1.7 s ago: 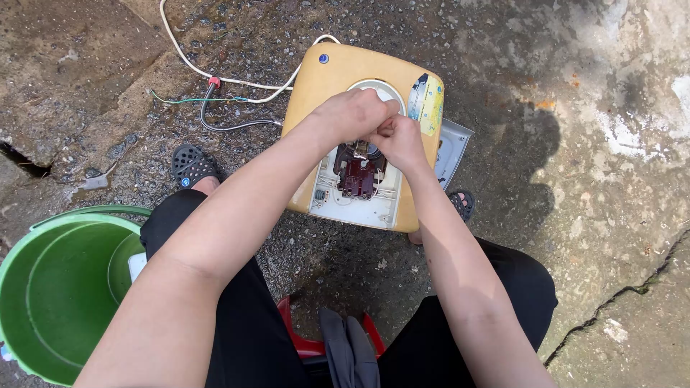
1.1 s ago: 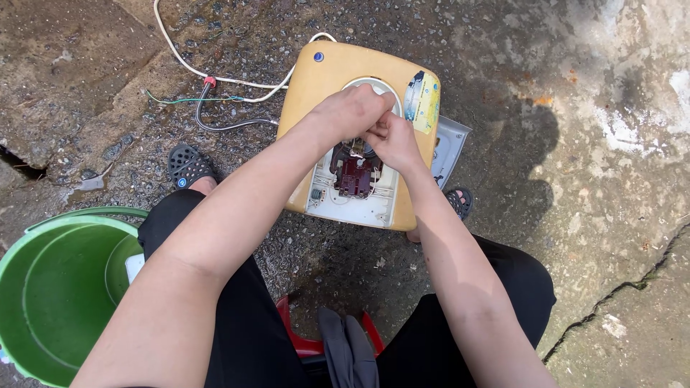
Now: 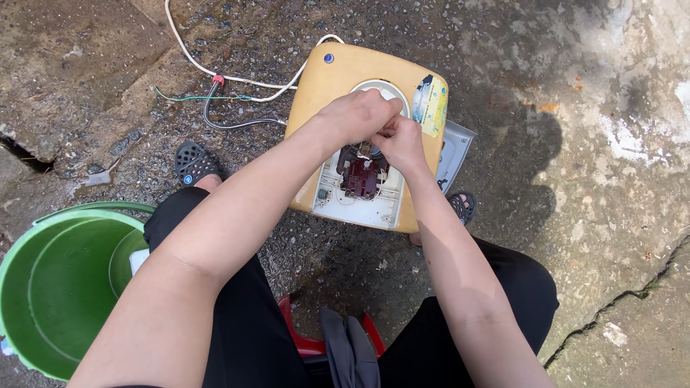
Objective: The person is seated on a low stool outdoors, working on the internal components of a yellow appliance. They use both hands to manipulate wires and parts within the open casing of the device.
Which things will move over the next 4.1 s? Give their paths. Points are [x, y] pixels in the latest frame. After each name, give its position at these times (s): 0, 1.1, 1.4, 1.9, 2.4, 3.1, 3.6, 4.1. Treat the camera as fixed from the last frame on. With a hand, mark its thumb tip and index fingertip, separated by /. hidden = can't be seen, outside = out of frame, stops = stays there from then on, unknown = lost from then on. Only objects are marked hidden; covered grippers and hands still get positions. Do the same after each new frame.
left hand: [381, 127]/[381, 121] [383, 127]/[390, 115] [379, 132]/[389, 117] [381, 138]/[392, 117] [382, 131]/[393, 115] [371, 123]/[386, 112] [377, 121]/[389, 107] [371, 131]/[387, 116]
right hand: [369, 136]/[374, 129] [377, 138]/[377, 135] [375, 137]/[374, 130] [370, 138]/[371, 132] [377, 139]/[378, 141] [376, 138]/[378, 144] [373, 136]/[370, 133] [361, 138]/[364, 134]

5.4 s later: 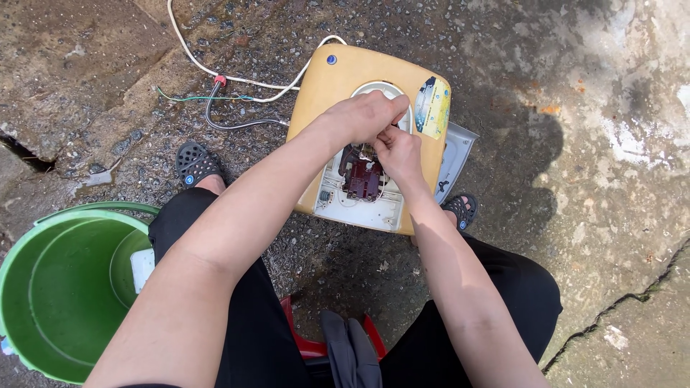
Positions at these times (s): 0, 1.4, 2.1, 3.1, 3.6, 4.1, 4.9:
left hand: [373, 135]/[391, 118] [388, 125]/[392, 117] [389, 121]/[391, 111] [368, 113]/[385, 103] [352, 117]/[372, 97] [347, 121]/[369, 93] [350, 109]/[367, 92]

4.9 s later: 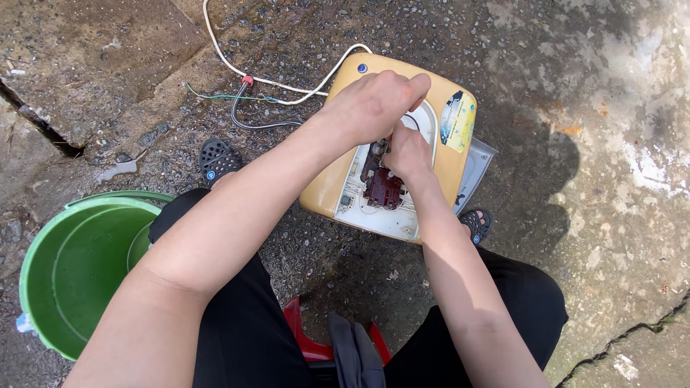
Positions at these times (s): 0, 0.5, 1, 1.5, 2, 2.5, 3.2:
small metal electrical component with thin black wire: [386, 151] [386, 150] [386, 151] [392, 149] [402, 152] [398, 151] [394, 156]
left hand: [382, 117]/[401, 102] [378, 112]/[405, 109] [380, 111]/[404, 110] [397, 124]/[413, 126] [401, 132]/[413, 136] [414, 132]/[412, 121] [404, 138]/[417, 132]
right hand: [393, 157]/[393, 141] [393, 153]/[395, 143] [393, 157]/[390, 147] [444, 163]/[437, 151] [420, 151]/[425, 143] [411, 153]/[412, 142] [394, 143]/[399, 144]

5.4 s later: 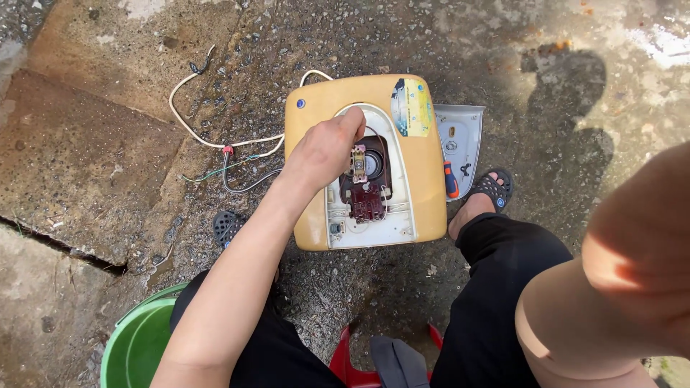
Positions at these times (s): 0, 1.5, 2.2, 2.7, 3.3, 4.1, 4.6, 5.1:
left hand: [334, 156]/[351, 136] [348, 153]/[355, 143] [353, 146]/[358, 135] [356, 157]/[355, 139] [349, 150]/[358, 134] [348, 143]/[358, 133] [348, 156]/[350, 136] [352, 154]/[356, 134]
right hand: outside/[653, 229] [356, 155]/[364, 150] [361, 151]/[367, 148] [351, 158]/[362, 146] [357, 153]/[363, 146] [360, 151]/[364, 150] [352, 155]/[362, 144] [353, 157]/[363, 145]

